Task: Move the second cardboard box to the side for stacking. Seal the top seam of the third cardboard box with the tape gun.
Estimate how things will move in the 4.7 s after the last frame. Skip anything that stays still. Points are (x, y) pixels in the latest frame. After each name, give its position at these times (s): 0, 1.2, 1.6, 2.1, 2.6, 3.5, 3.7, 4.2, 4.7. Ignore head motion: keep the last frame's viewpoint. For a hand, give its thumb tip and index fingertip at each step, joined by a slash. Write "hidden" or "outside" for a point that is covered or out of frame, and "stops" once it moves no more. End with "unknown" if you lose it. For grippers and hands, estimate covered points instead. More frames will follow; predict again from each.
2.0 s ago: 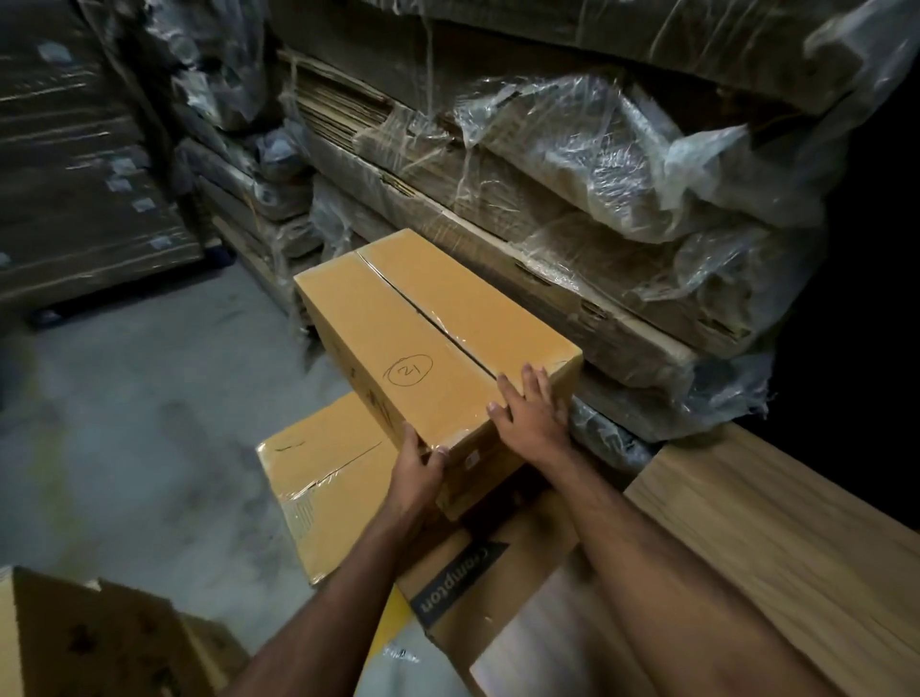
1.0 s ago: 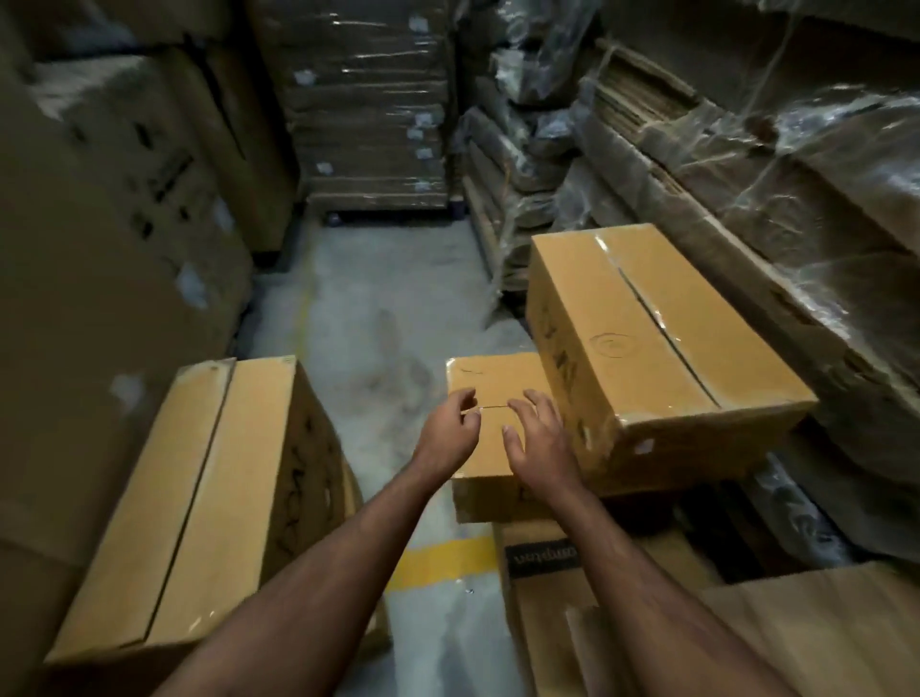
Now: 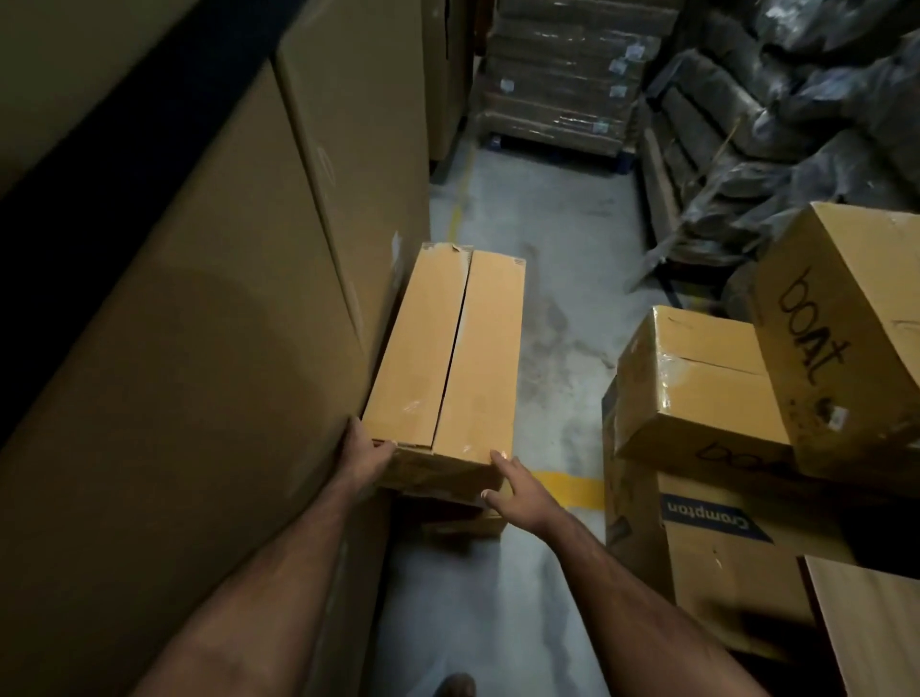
brown boAt cardboard box with white label: (448, 371) hidden hidden hidden outside outside outside outside outside

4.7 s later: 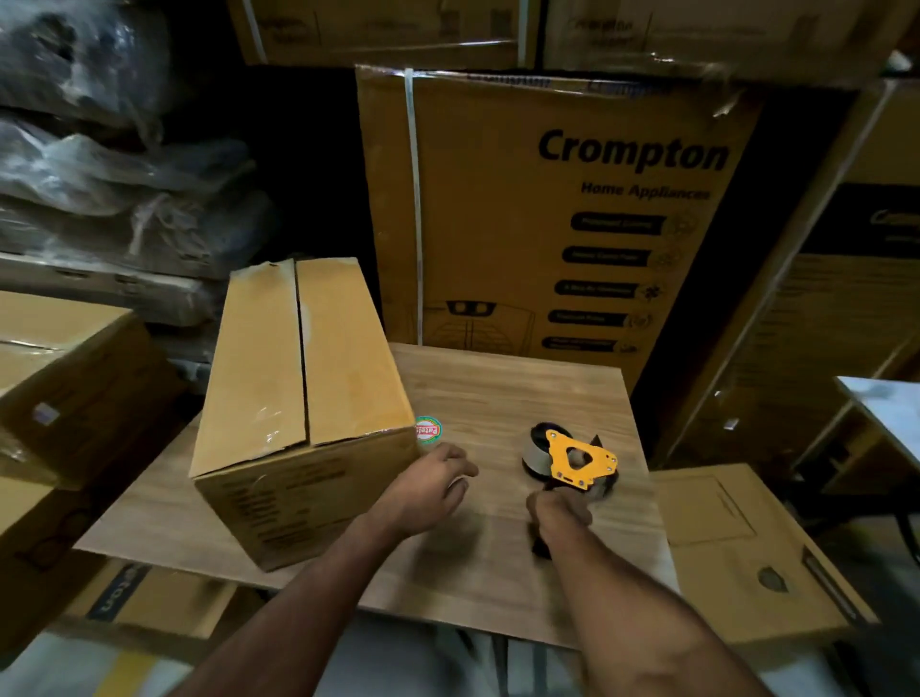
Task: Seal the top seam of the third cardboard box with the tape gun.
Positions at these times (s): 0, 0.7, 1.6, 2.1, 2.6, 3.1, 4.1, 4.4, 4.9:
yellow and black tape gun: (575, 464) (403, 298) (321, 250) (354, 256) (352, 254) (339, 257) (335, 255) (335, 263) (331, 288)
left hand: (465, 480)/(472, 473) (402, 261)/(351, 189) (269, 255)/(295, 275) (272, 246)/(298, 260) (285, 251)/(283, 256) (250, 250)/(255, 278) (290, 256)/(286, 257) (296, 245)/(293, 251) (301, 248)/(293, 250)
right hand: (532, 496)/(538, 497) (408, 348)/(411, 353) (281, 286)/(280, 290) (311, 283)/(310, 287) (299, 281)/(300, 282) (294, 285)/(294, 288) (297, 280)/(299, 282) (298, 284)/(295, 287) (296, 302)/(297, 310)

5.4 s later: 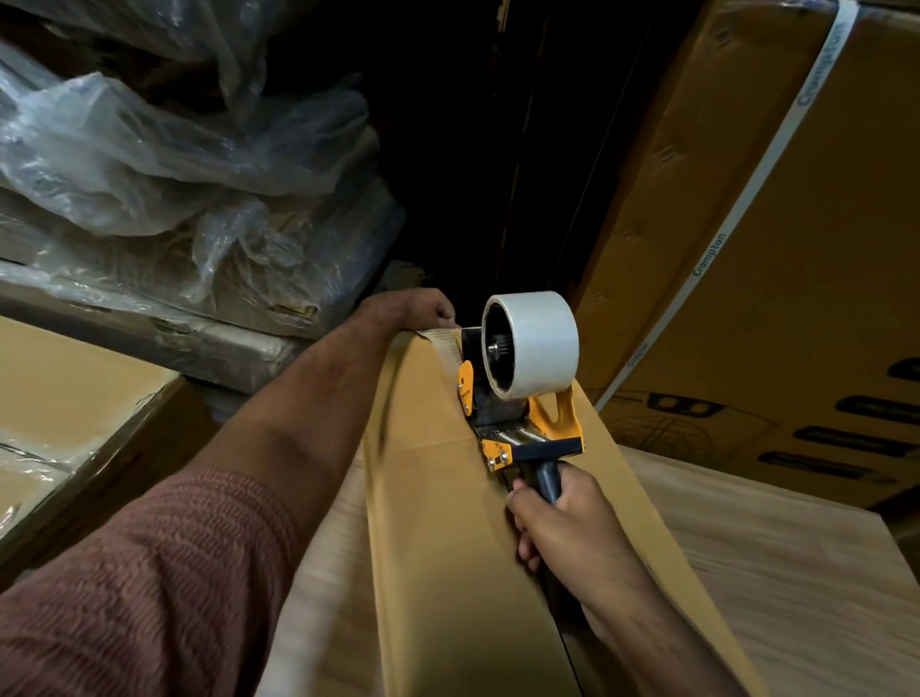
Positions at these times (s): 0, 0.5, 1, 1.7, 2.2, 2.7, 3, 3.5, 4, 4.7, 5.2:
yellow and black tape gun: (523, 402) (520, 403) (515, 404) (584, 604) outside outside outside outside outside outside outside
left hand: (449, 328)/(434, 330) (460, 319)/(448, 338) (446, 360)/(444, 346) (454, 473)/(461, 419) unknown
right hand: (515, 481)/(513, 497) (506, 480)/(508, 492) (524, 456)/(506, 485) outside outside unknown

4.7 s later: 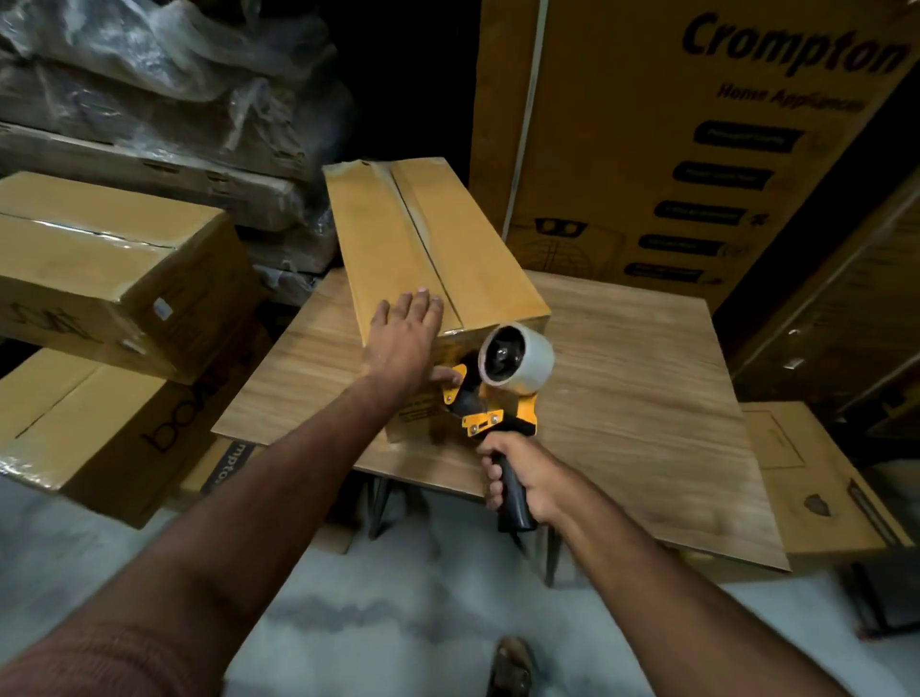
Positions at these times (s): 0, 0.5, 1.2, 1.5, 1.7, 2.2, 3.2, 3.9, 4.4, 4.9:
yellow and black tape gun: (500, 395) (593, 399) (662, 408) (671, 405) stops
left hand: (460, 379)/(433, 296) (523, 429)/(529, 379) (629, 429)/(623, 400) (624, 362)/(620, 361) (516, 291)/(509, 288) (469, 344)/(438, 297) (471, 351)/(441, 308) (420, 256)/(407, 245) (398, 192)/(389, 178) (388, 171)/(387, 180)
right hand: (481, 458)/(492, 464) (591, 454)/(588, 459) (652, 449)/(674, 449) (645, 361)/(638, 363) (539, 319)/(527, 301) (472, 342)/(474, 305) (475, 349)/(483, 333) (437, 269)/(431, 252) (402, 187)/(402, 183) (398, 170)/(396, 180)

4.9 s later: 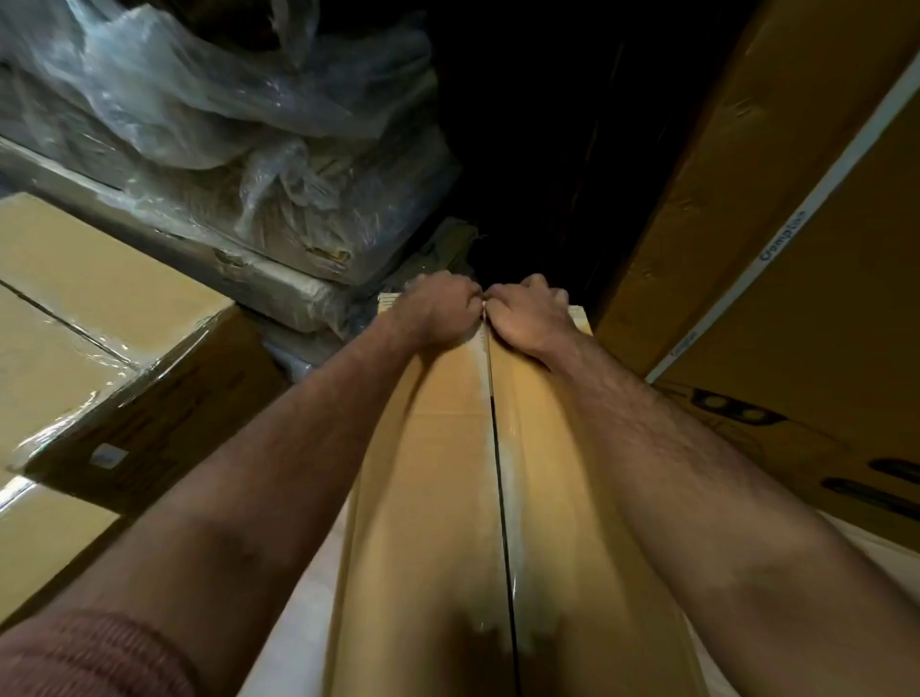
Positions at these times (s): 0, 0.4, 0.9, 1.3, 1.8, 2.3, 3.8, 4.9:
brown boAt cardboard box with white label: (503, 510) (503, 510) (503, 510) (503, 510) (503, 510) (503, 510) (503, 510) (378, 634)
left hand: (476, 295)/(472, 300) (483, 291)/(471, 299) (475, 339)/(479, 314) (473, 353)/(479, 319) (474, 412)/(483, 368) (486, 530)/(490, 470) outside outside
right hand: (492, 301)/(485, 305) (496, 301)/(491, 267) (496, 335)/(486, 298) (502, 383)/(490, 343) (506, 473)/(493, 417) (507, 563)/(491, 499) outside outside

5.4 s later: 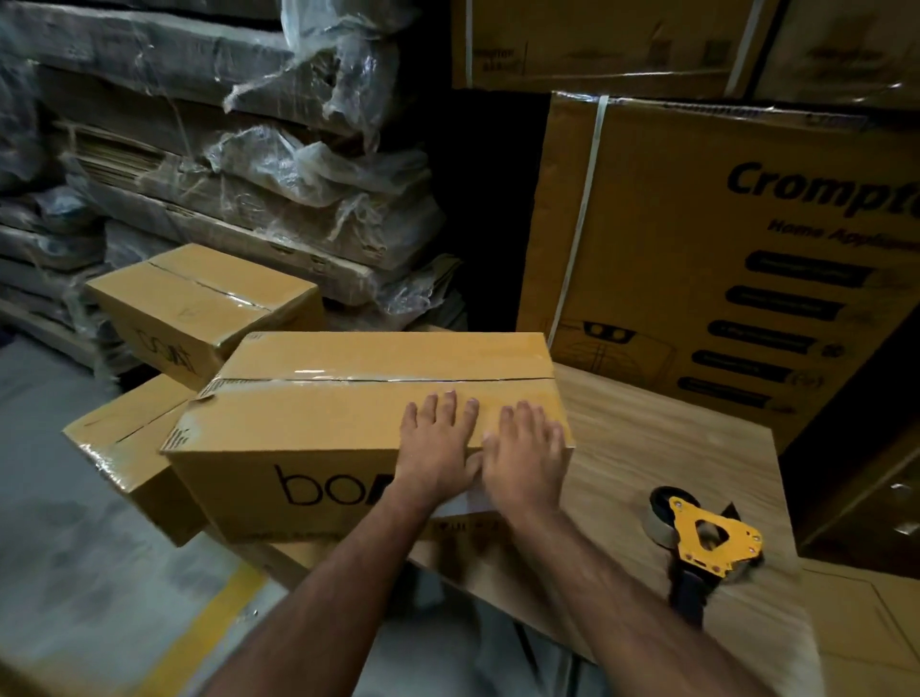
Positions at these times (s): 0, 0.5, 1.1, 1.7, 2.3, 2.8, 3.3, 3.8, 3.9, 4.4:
brown boAt cardboard box with white label: (367, 424) (355, 404) (347, 406) stops
yellow and black tape gun: (707, 543) (707, 543) (707, 543) (704, 539) (559, 329) (528, 301) (530, 288) (547, 286) (551, 285) (561, 314)
left hand: (486, 447)/(471, 394) (465, 407)/(457, 357) (537, 454)/(540, 417) (583, 566)/(568, 545) (569, 339)/(559, 241) (546, 277)/(493, 210) (499, 269)/(514, 288) (506, 297)/(508, 302) (507, 300)/(507, 299) (515, 288)/(512, 293)
right hand: (493, 432)/(506, 420) (463, 402)/(476, 370) (536, 461)/(565, 428) (674, 598)/(688, 603) (551, 384)/(548, 369) (532, 352)/(536, 356) (529, 339)/(527, 344) (536, 326)/(535, 331) (539, 324)/(540, 328) (555, 349)/(557, 351)

